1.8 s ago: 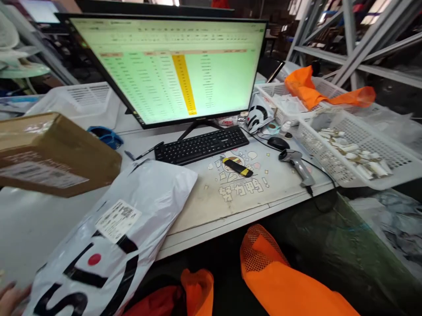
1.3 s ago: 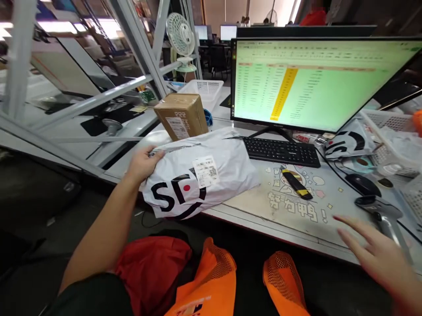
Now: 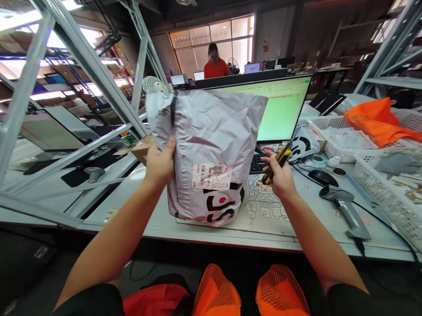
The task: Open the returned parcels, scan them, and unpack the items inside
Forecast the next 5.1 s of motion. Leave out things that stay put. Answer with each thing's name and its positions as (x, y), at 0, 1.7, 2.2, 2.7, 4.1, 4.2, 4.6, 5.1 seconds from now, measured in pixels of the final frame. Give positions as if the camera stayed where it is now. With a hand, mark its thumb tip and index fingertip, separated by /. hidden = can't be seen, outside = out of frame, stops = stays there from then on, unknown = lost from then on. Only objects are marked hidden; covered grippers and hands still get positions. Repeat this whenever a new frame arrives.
white SF plastic mailer bag: (210, 156) (216, 186) (213, 190) (211, 190) (219, 191) (218, 191) (219, 193) (223, 194)
black and yellow utility knife: (277, 164) (262, 150) (267, 159) (233, 175) (299, 200) stops
left hand: (176, 139)/(176, 140) (224, 156)/(221, 160) (206, 164)/(204, 157) (203, 170)/(206, 159) (225, 157)/(216, 164) (226, 155)/(216, 163) (236, 164)/(240, 134) (229, 161)/(232, 150)
right hand: (270, 155)/(267, 156) (245, 157)/(248, 154) (259, 165)/(264, 156) (234, 180)/(232, 165) (230, 171)/(232, 171) (234, 172)/(235, 174) (239, 173)/(236, 176) (243, 179)/(237, 180)

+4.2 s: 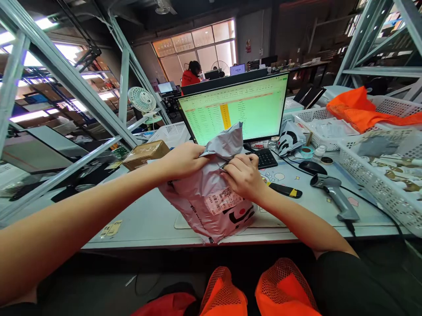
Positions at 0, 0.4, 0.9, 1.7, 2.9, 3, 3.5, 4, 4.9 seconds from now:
white SF plastic mailer bag: (210, 191) (211, 193) (214, 194) (218, 198) stops
left hand: (213, 156)/(205, 164) (224, 163)/(225, 134) (217, 161)/(220, 151) (221, 171)/(225, 145) (222, 172)/(225, 150) (220, 173)/(225, 151) (220, 174)/(226, 152) (217, 174)/(224, 147) (218, 164)/(220, 146)
right hand: (223, 171)/(225, 173) (228, 172)/(226, 175) (232, 177)/(227, 179) (235, 181)/(231, 178) (236, 184)/(229, 180) (237, 186)/(228, 181) (242, 192)/(232, 187) (237, 191)/(232, 191) (232, 181)/(233, 185)

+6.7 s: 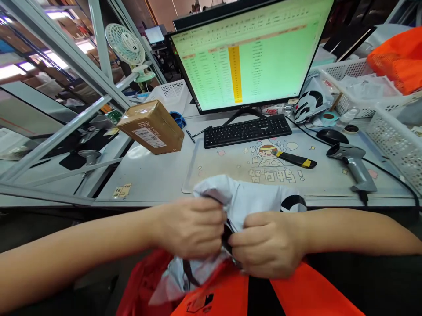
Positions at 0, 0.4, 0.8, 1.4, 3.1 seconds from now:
white SF plastic mailer bag: (231, 219) (229, 226) (219, 237) (199, 259) (110, 189)
yellow padded 'beauty' envelope: hidden (232, 242) (225, 236) (215, 229) (262, 165)
left hand: (224, 245)/(213, 242) (214, 291)/(193, 285) unknown
right hand: (244, 266)/(248, 257) (250, 268)/(268, 252) unknown

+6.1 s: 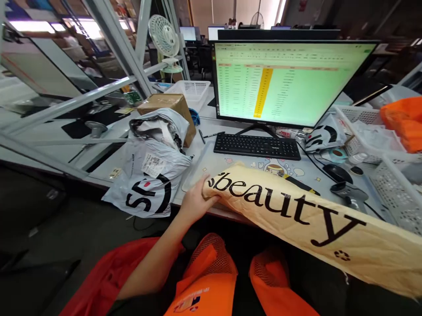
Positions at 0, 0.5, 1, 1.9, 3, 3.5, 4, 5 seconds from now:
white SF plastic mailer bag: (152, 165) (152, 165) (152, 165) (123, 183) hidden (172, 184) (163, 172) (150, 188)
yellow padded 'beauty' envelope: (303, 219) (223, 175) (133, 128) (289, 147) (182, 185) (143, 174) stops
pink item in clear plastic wrap: hidden hidden (272, 180) hidden (271, 183) (271, 183) (270, 183) (251, 174)
left hand: (218, 194)/(209, 177) (161, 145)/(157, 156) (145, 152)/(142, 150) (162, 184)/(149, 173) unknown

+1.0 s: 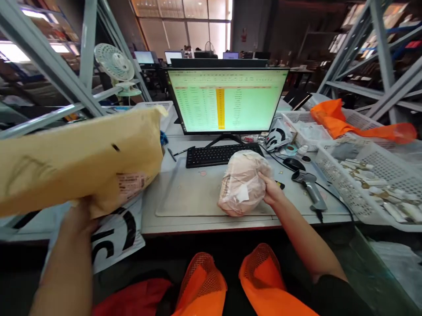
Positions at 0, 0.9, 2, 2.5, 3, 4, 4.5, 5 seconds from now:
white SF plastic mailer bag: (112, 235) (82, 226) hidden (139, 214) (124, 204) (114, 226) (103, 213) (87, 194)
yellow padded 'beauty' envelope: (82, 162) (245, 152) (153, 211) (101, 212) stops
pink item in clear plastic wrap: (244, 183) hidden (245, 186) (245, 186) (244, 186) (224, 182) stops
left hand: (102, 186)/(99, 184) (130, 217)/(112, 209) unknown
right hand: (255, 172)/(252, 170) (249, 183)/(256, 172) (186, 217)/(196, 193) (170, 232)/(161, 224) (251, 174)/(256, 174) (226, 192)/(230, 198) (226, 191)/(226, 195) (231, 181)/(234, 186)

